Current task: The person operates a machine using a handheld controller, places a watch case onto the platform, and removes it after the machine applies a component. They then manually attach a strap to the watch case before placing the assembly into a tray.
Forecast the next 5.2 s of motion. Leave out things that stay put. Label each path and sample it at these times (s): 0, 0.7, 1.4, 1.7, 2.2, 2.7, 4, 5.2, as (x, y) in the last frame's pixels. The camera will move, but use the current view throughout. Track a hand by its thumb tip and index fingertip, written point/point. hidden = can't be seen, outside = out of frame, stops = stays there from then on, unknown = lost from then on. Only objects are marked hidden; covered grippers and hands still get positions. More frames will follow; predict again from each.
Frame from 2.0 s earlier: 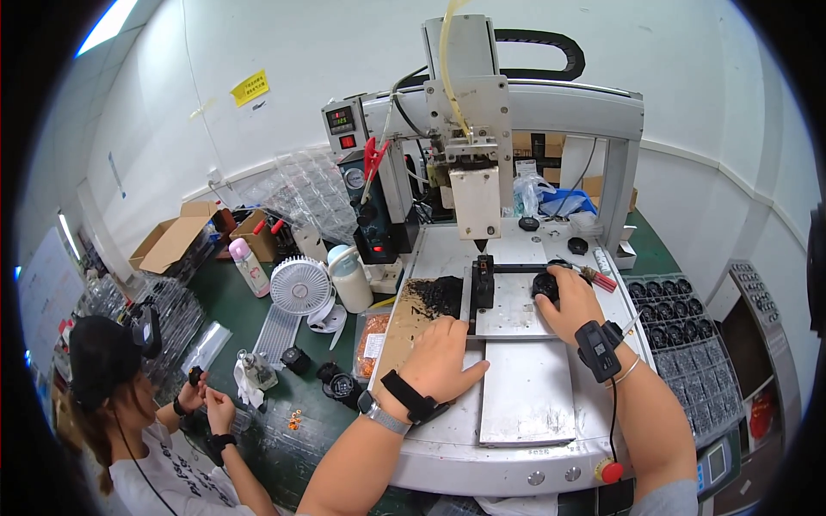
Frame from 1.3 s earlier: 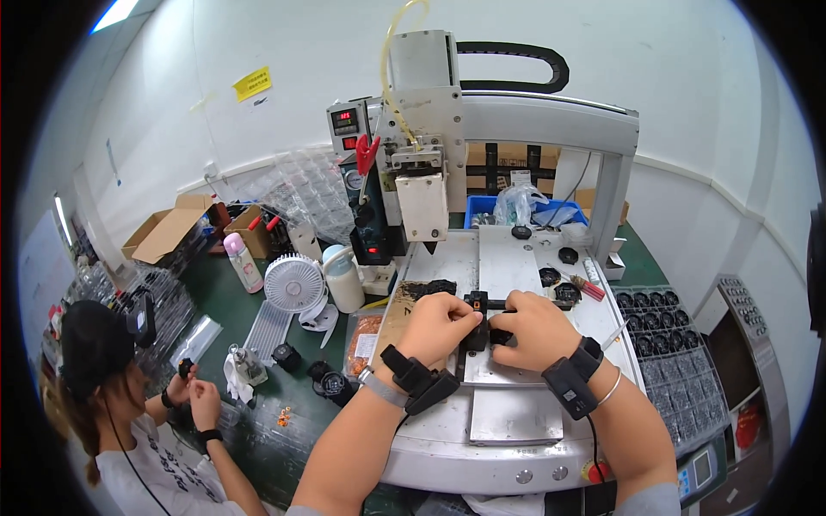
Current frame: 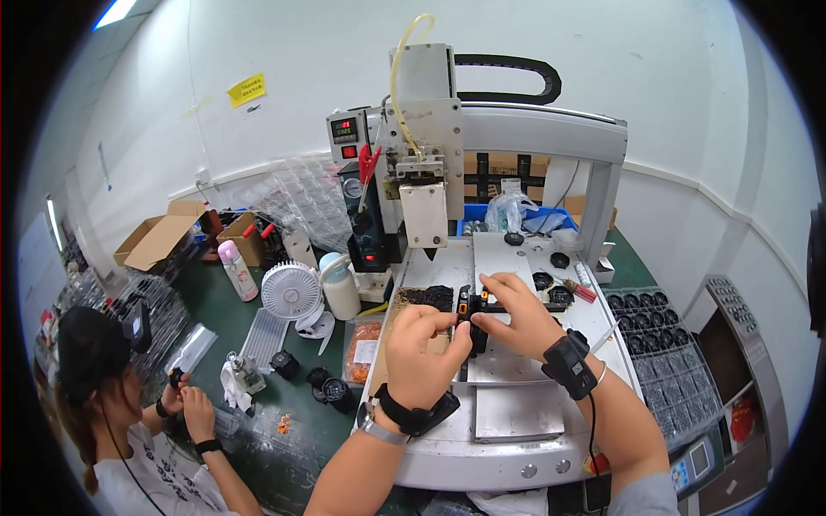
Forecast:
black watch case with orange buttons: (465, 304) (415, 289) (382, 296) (377, 293) (387, 293) (383, 293) (296, 462) hidden
black watch case with orange buttons: (481, 307) (474, 323) stops
round black watch part: hidden (439, 332) (439, 298) (455, 279) hidden hidden hidden hidden
left hand: (464, 329)/(452, 321) (408, 293)/(413, 295) (365, 286)/(369, 296) (360, 285)/(365, 297) (373, 284)/(376, 297) (376, 284)/(379, 294) (306, 469)/(294, 466) (454, 320)/(439, 285)
right hand: (479, 320)/(482, 281) (477, 331)/(473, 312) (432, 336)/(431, 331) (459, 279)/(458, 269) (485, 300)/(492, 298) (500, 289)/(503, 284) (519, 491)/(524, 465) (522, 482)/(531, 464)

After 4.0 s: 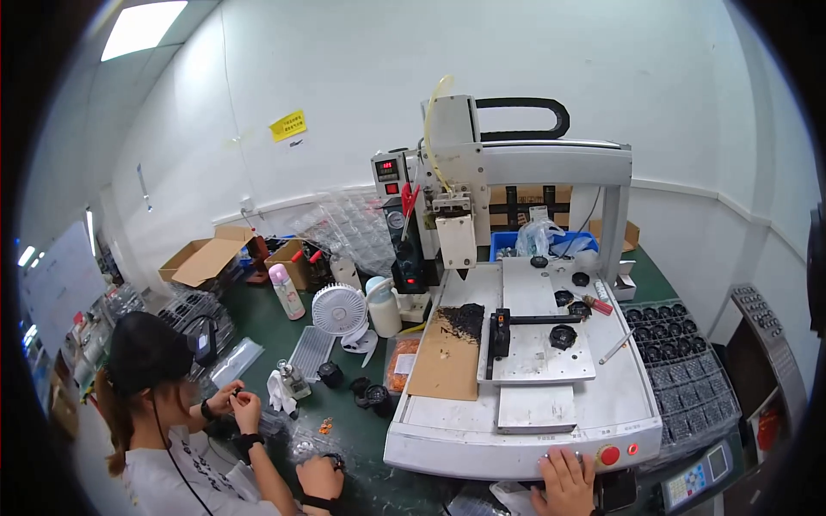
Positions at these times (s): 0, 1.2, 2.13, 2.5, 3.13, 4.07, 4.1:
left hand: (341, 469)/(330, 467) (486, 332)/(473, 302) (486, 348)/(452, 312) (477, 335)/(436, 299) (481, 334)/(435, 295) unknown

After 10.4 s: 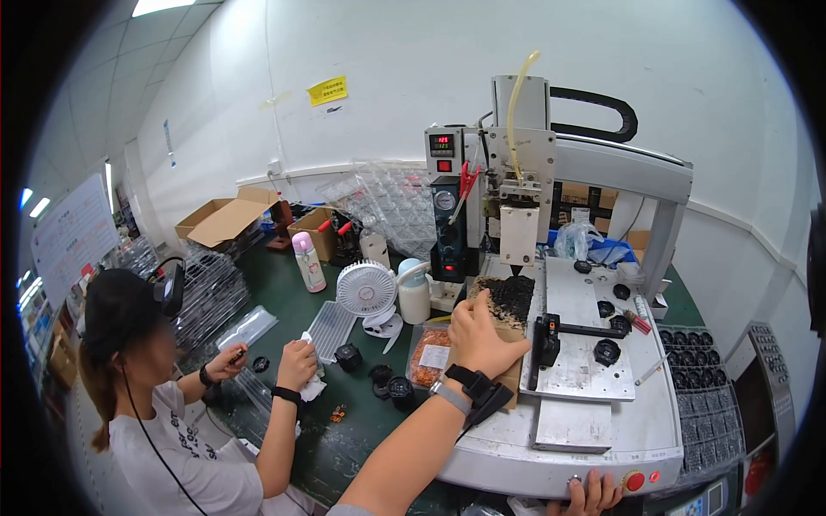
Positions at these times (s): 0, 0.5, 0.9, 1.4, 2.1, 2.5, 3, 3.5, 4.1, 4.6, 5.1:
black watch case: (607, 352) (607, 352) (607, 352) (607, 352) (596, 318) (595, 324) (593, 325) (593, 324) (596, 322) (609, 324) (606, 320)
left hand: (519, 341)/(481, 291) (519, 338)/(479, 291) (513, 334)/(470, 290) (513, 361)/(489, 308) (505, 364)/(480, 318) (507, 362)/(480, 324) (521, 372)/(503, 343) (526, 377)/(507, 349) (526, 379)/(509, 349) (522, 340)/(495, 283) (541, 345)/(520, 304)
right hand: (558, 499)/(575, 483) (558, 497)/(575, 480) (609, 509)/(631, 482) (660, 492)/(672, 471) (588, 330)/(596, 308) (592, 331)/(598, 314) (595, 332)/(605, 308) (595, 330)/(605, 307) (596, 328)/(605, 308) (606, 333)/(610, 309) (607, 327)/(611, 300)

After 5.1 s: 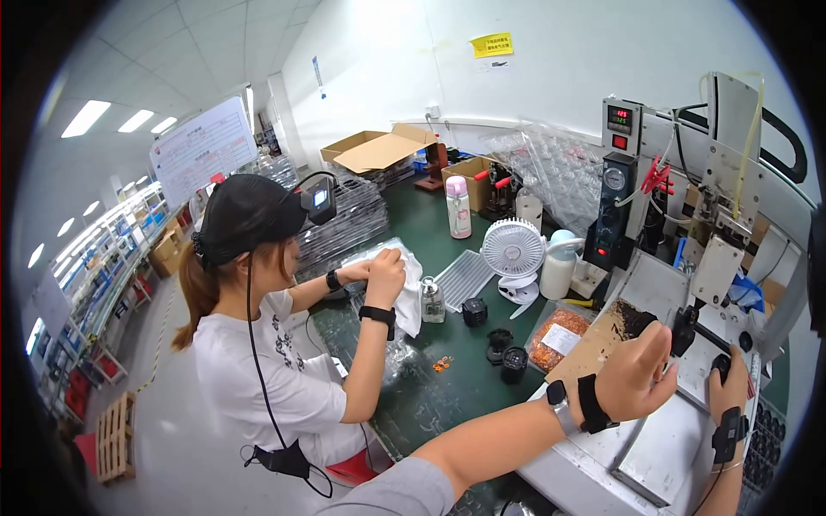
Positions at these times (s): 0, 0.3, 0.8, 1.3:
black watch case: (721, 366) (721, 368) (718, 374) (718, 388)
left hand: (669, 367)/(675, 315) (675, 379)/(686, 325) (673, 379)/(667, 334) (674, 377)/(674, 314)
right hand: (720, 374)/(733, 347) (720, 375)/(735, 347) (717, 381)/(736, 354) (710, 395)/(730, 358)

